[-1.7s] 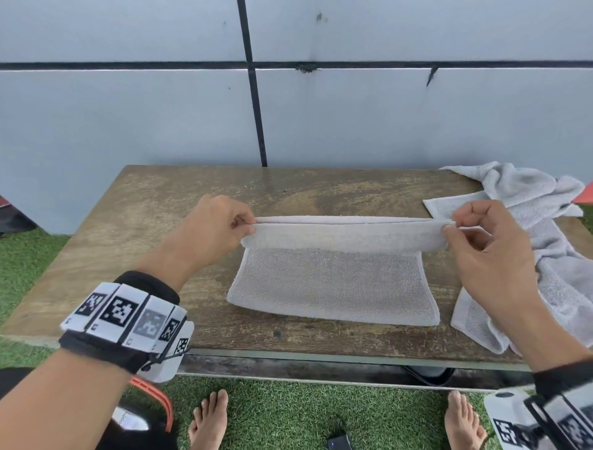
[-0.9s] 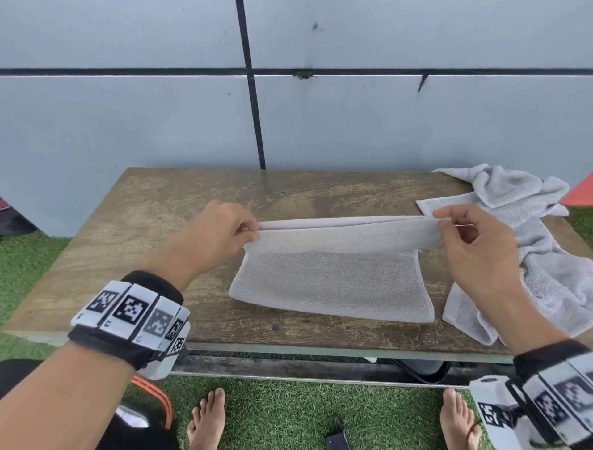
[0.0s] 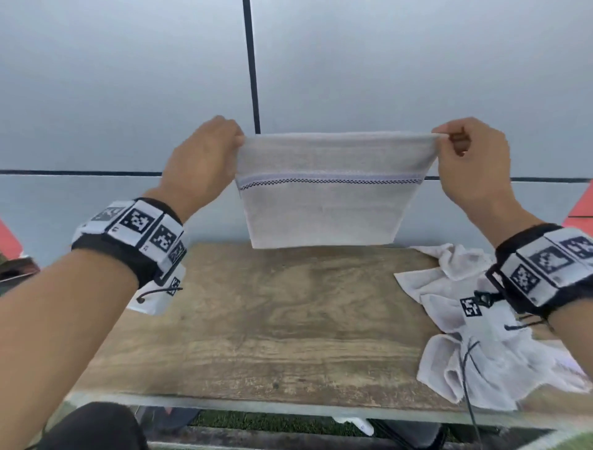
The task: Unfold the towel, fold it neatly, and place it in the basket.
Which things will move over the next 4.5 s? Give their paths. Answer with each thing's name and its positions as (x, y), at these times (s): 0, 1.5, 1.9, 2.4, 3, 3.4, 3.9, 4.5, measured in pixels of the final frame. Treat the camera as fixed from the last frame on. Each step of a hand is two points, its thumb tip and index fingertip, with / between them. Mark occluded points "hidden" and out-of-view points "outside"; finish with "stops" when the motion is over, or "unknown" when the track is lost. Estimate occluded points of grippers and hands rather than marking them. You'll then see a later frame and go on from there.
light grey towel with checkered stripe: (331, 190) (317, 329) (315, 352) (307, 341) (307, 342) (307, 344) (306, 273) (310, 327)
left hand: (231, 137)/(234, 143) (240, 316)/(239, 334) (240, 325)/(239, 343) (236, 310)/(236, 317) (241, 308)/(238, 313) (239, 316)/(236, 319) (232, 266)/(227, 262) (246, 344)/(229, 356)
right hand: (445, 135)/(434, 133) (407, 331)/(399, 336) (398, 329)/(393, 338) (366, 288)/(362, 293) (362, 298)/(358, 302) (359, 303)/(363, 308) (382, 262)/(383, 260) (381, 332)/(395, 351)

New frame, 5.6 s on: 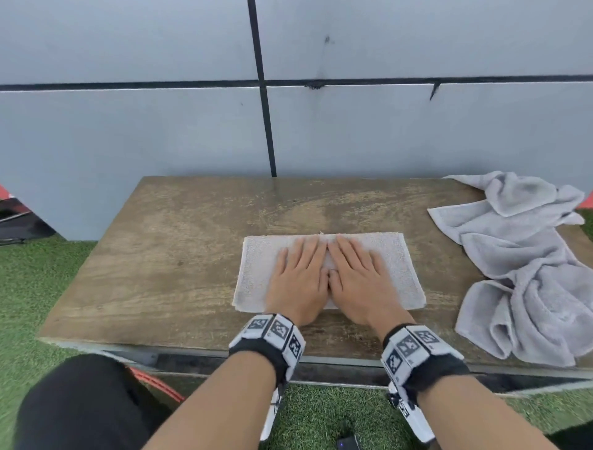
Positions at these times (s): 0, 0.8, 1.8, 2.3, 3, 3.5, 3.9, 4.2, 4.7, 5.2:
light grey towel with checkered stripe: (328, 269) (328, 269) (332, 296) (357, 291) (348, 309) (354, 302) (361, 296) (362, 292) (359, 291) (356, 290)
left hand: (325, 268)/(322, 240) (273, 262)/(261, 238) (296, 325)/(272, 316) (319, 306)/(330, 285) (311, 290)/(307, 304) (323, 269)/(312, 292) (333, 255)/(320, 270) (330, 251)/(317, 265) (323, 245)/(314, 264) (349, 275)/(342, 247)
right hand: (331, 268)/(333, 239) (379, 261)/(390, 238) (355, 339)/(347, 293) (335, 346)/(336, 302) (370, 302)/(363, 296) (385, 283)/(380, 289) (392, 274)/(396, 293) (390, 268)/(398, 289) (385, 269)/(406, 276) (362, 285)/(364, 254)

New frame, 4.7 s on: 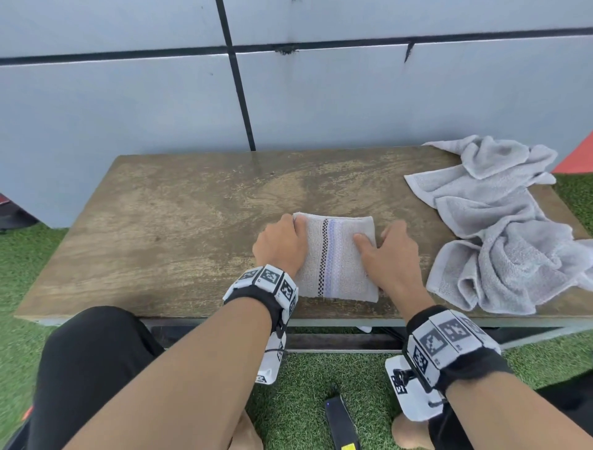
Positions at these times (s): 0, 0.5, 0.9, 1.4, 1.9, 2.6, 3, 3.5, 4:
light grey towel with checkered stripe: (335, 257) (332, 256) (328, 259) (322, 273) (309, 275) (275, 266) outside outside (79, 449)
left hand: (298, 214)/(291, 233) (324, 242)/(318, 216) (318, 235)/(306, 211) (311, 255)/(305, 228) (303, 266)/(252, 250) (263, 248)/(269, 236) outside outside outside
right hand: (359, 234)/(379, 240) (336, 250)/(339, 221) (335, 252)/(349, 230) (328, 267)/(325, 237) (325, 265)/(331, 235) (302, 250)/(291, 259) outside (15, 358)/(26, 349) (91, 428)/(98, 408)

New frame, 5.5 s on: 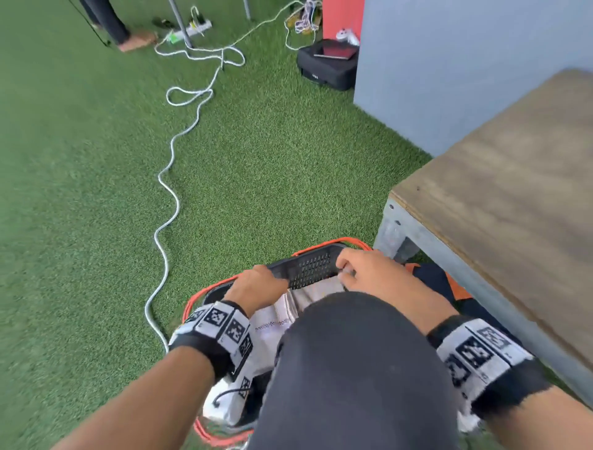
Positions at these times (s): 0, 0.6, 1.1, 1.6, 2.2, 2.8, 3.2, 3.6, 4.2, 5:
left hand: (283, 281)/(272, 292) outside unknown
right hand: (339, 275)/(336, 271) outside unknown

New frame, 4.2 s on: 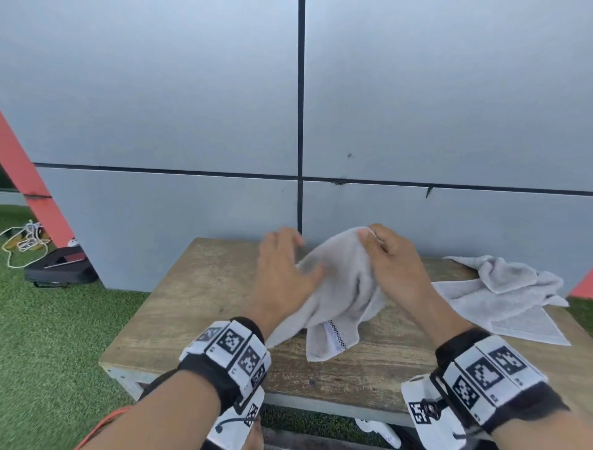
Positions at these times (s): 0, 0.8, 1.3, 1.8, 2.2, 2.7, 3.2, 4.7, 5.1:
light grey towel with checkered stripe: (336, 289) (363, 290) (370, 305) (363, 322) (355, 290) (386, 337) (403, 324) (349, 356) (369, 237)
left hand: (322, 266)/(306, 244) (339, 231)/(343, 242) (325, 229)/(331, 245) (386, 281)/(368, 227) (362, 217)/(335, 242) (375, 279)/(361, 277) (337, 221)/(332, 232) (301, 334)/(291, 339) (327, 222)/(317, 220)
right hand: (361, 231)/(365, 252) (333, 347)/(350, 312) (397, 283)/(409, 302) (362, 260)/(358, 256) (372, 296)/(386, 311) (395, 264)/(388, 270) (480, 251)/(499, 278) (361, 344)/(386, 350) (381, 223)/(406, 232)

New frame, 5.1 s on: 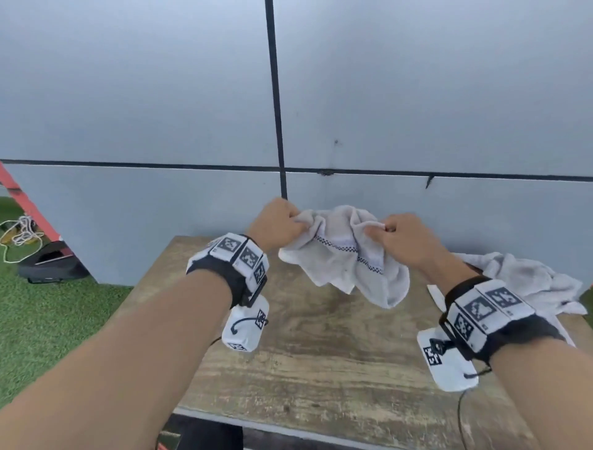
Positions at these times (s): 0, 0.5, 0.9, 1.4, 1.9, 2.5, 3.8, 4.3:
light grey towel with checkered stripe: (345, 252) (335, 208) (328, 205) (319, 215) (319, 264) (316, 334) (332, 349) (331, 354)
left hand: (304, 227)/(288, 228) (281, 178)/(291, 184) (268, 174)/(280, 175) (265, 183)/(276, 185) (247, 250)/(243, 259) (234, 317)/(231, 329) (276, 266)/(275, 271) (285, 276)/(282, 278)
right hand: (366, 228)/(394, 241) (403, 179)/(412, 199) (393, 175)/(386, 184) (387, 195)/(383, 208) (393, 269)/(397, 285) (416, 352)/(399, 353) (390, 276)/(395, 289) (381, 284)/(382, 287)

